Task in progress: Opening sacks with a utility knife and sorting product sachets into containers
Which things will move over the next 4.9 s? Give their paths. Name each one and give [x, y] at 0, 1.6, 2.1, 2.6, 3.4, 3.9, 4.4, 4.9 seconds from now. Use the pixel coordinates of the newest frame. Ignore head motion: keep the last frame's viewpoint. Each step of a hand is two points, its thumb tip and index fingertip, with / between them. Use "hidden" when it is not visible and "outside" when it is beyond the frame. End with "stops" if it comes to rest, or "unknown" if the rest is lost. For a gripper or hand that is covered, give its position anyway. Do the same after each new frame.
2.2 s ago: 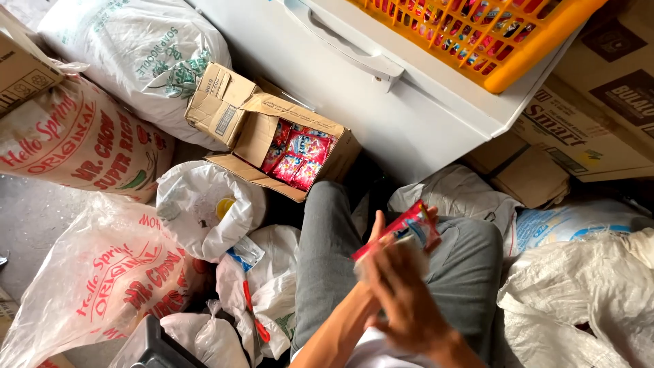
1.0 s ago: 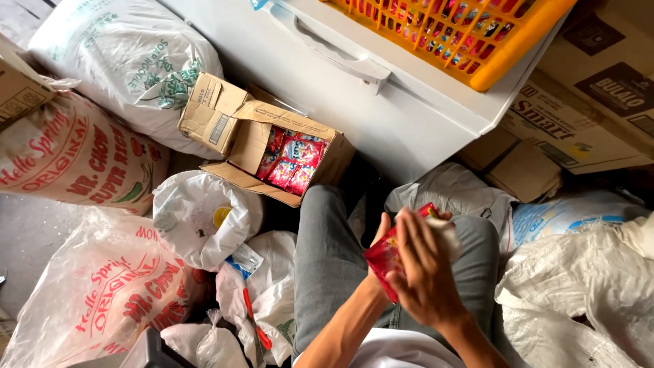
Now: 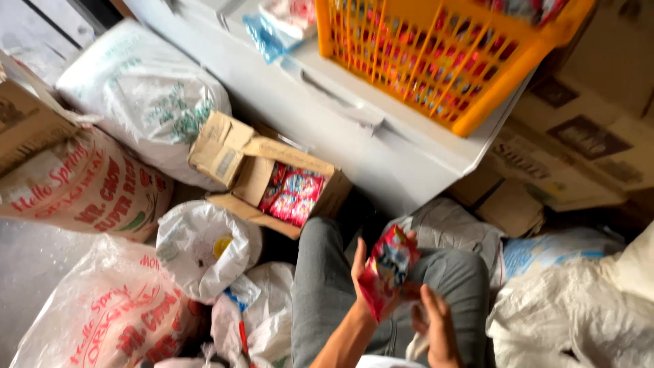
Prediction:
small white wiping cloth: [417, 346] [480, 154] [433, 316] [402, 290] [393, 223] [411, 198] [380, 209] [411, 205]
pink Surf sachet: hidden hidden [284, 202] [280, 205] [313, 219] [381, 230] [396, 220] [376, 231]
left hand: [359, 241]/[400, 229] [305, 239]/[324, 243] [297, 202]/[294, 200] [301, 193]/[294, 187] [281, 209]/[321, 187] [352, 209]/[390, 210] [360, 205]/[396, 206] [329, 205]/[409, 188]
right hand: [425, 290]/[407, 294] [488, 89]/[473, 93] [434, 297]/[426, 290] [407, 283]/[407, 276] [398, 225]/[401, 216] [366, 254]/[384, 214] [359, 279]/[373, 212] [374, 267]/[395, 208]

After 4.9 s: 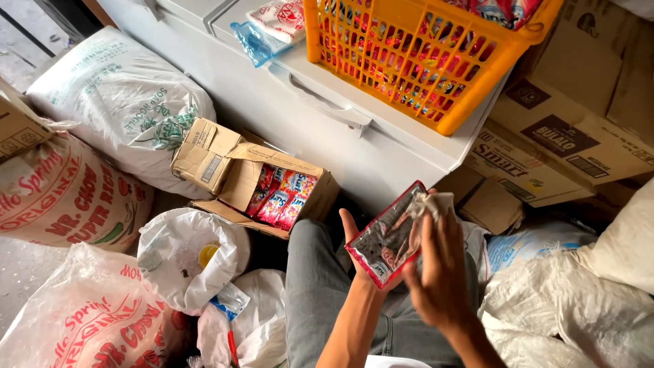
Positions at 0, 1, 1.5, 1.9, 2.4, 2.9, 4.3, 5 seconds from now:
small white wiping cloth: [433, 206] [408, 207] [411, 214] [403, 243] [394, 272] [393, 248] [377, 238] [402, 202]
pink Surf sachet: [390, 235] [394, 224] [399, 230] [396, 227] [399, 221] [382, 230] [380, 226] [382, 236]
left hand: [339, 211]/[421, 190] [350, 204]/[419, 195] [362, 207]/[415, 204] [393, 206]/[392, 183] [363, 201]/[380, 186] [341, 192]/[376, 168] [361, 195]/[376, 175] [367, 198]/[388, 177]
right hand: [400, 273]/[413, 211] [389, 266]/[391, 216] [390, 270]/[401, 219] [391, 266]/[397, 238] [409, 242]/[399, 239] [392, 298]/[396, 257] [354, 302]/[370, 242] [376, 254]/[390, 206]

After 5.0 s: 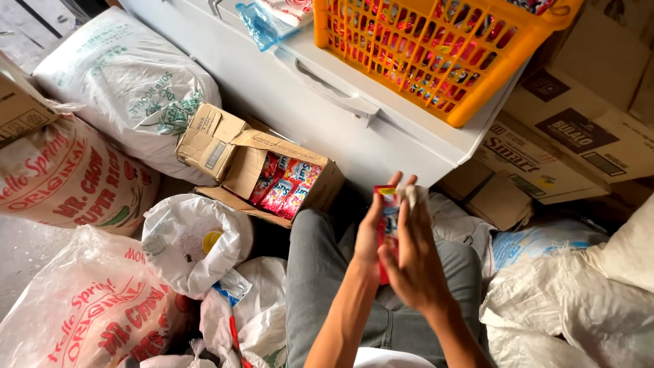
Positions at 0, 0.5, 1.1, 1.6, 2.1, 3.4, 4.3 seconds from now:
small white wiping cloth: [413, 197] [404, 281] hidden hidden [499, 122] [403, 287] [389, 220]
pink Surf sachet: [389, 231] [374, 219] [505, 120] outside hidden hidden hidden
pink Surf sachet: hidden hidden hidden hidden hidden [257, 183] [388, 225]
left hand: [376, 191]/[400, 171] [346, 183]/[365, 160] unknown
right hand: [382, 249]/[400, 201] [417, 282]/[409, 286] [511, 143]/[501, 134] outside [529, 98]/[507, 110] [403, 268]/[407, 285] [366, 273]/[380, 224]

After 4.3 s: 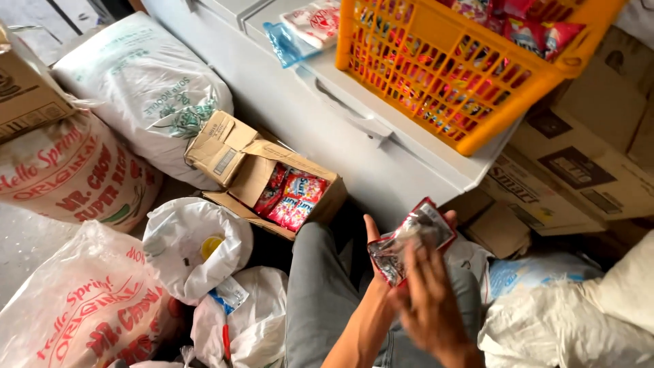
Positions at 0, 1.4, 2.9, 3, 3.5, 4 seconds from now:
small white wiping cloth: [417, 235] [431, 230] [427, 280] [426, 278] [422, 268] [402, 255]
pink Surf sachet: [409, 240] [409, 250] [443, 245] [424, 239] [403, 233] [425, 238]
left hand: [364, 217]/[432, 208] [368, 214]/[443, 214] [393, 229]/[411, 232] [407, 228]/[420, 229] [347, 215]/[399, 182] [374, 207]/[433, 203]
right hand: [393, 289]/[406, 239] [408, 291]/[410, 239] [460, 250]/[451, 241] [433, 262]/[430, 250] [428, 287]/[422, 266] [412, 266]/[402, 255]

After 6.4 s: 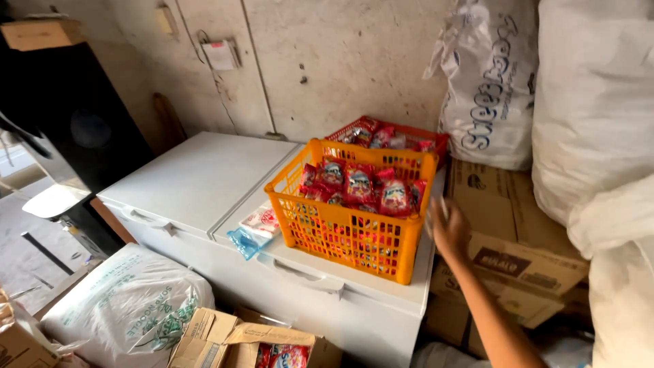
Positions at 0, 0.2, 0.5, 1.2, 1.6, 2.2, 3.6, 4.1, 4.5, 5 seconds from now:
small white wiping cloth: [433, 215] [440, 357] outside outside outside outside outside outside outside outside
right hand: [431, 208]/[436, 223] [438, 343]/[438, 350] outside outside outside outside outside outside outside outside

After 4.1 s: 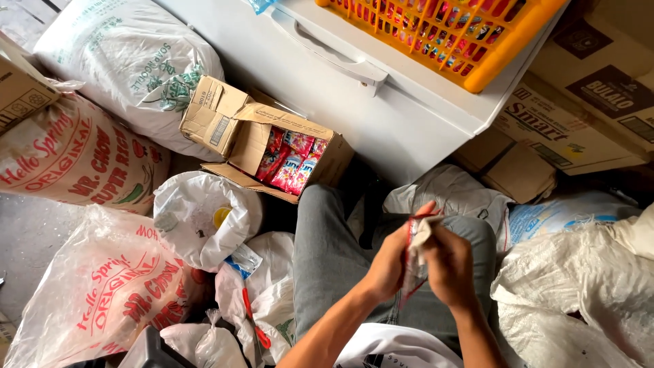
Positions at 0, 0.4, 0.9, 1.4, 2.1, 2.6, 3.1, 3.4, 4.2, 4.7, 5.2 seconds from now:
small white wiping cloth: [422, 231] [469, 228] [423, 244] [415, 229] [403, 224] [400, 229] [420, 209] [419, 222] [413, 262] hidden hidden
red Surf sachet: [414, 261] [400, 252] [409, 232] [393, 231] [392, 243] [399, 240] [379, 255] [377, 241] [404, 236] outside hidden
left hand: [412, 226]/[433, 206] [402, 221]/[397, 216] [408, 207]/[407, 207] [370, 216]/[401, 207] [372, 210]/[416, 203] [369, 209]/[413, 207] [372, 209]/[419, 212] [361, 206]/[409, 210] [392, 234]/[407, 209] unknown
right hand: [427, 240]/[411, 245] [489, 247]/[480, 229] [423, 258]/[422, 239] [414, 236]/[399, 244] [372, 289]/[379, 235] [369, 322]/[373, 248] [393, 266]/[404, 208] [404, 263]/[398, 238] [416, 246]/[403, 244] outside [552, 32]/[539, 45]

